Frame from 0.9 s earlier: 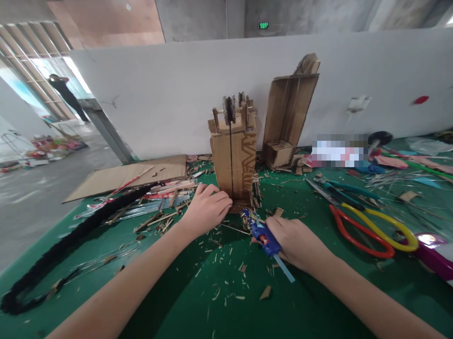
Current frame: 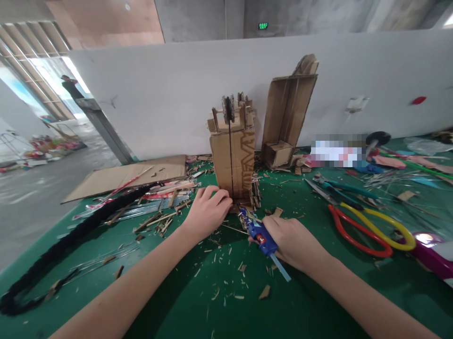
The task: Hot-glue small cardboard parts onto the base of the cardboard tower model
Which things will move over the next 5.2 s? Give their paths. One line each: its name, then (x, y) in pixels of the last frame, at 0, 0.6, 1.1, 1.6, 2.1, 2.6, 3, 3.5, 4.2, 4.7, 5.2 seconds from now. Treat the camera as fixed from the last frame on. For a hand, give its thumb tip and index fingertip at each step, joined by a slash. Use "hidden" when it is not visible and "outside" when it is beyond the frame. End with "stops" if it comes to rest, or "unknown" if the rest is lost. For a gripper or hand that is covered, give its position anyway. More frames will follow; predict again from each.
left hand: (229, 205)/(230, 204) (222, 207)/(223, 204) (225, 208)/(224, 198) (223, 207)/(223, 198) (220, 210)/(218, 199) (220, 212)/(218, 201) (218, 208)/(217, 198) (220, 212)/(218, 197) (220, 212)/(219, 198) (219, 211)/(219, 198) (219, 207)/(218, 197)

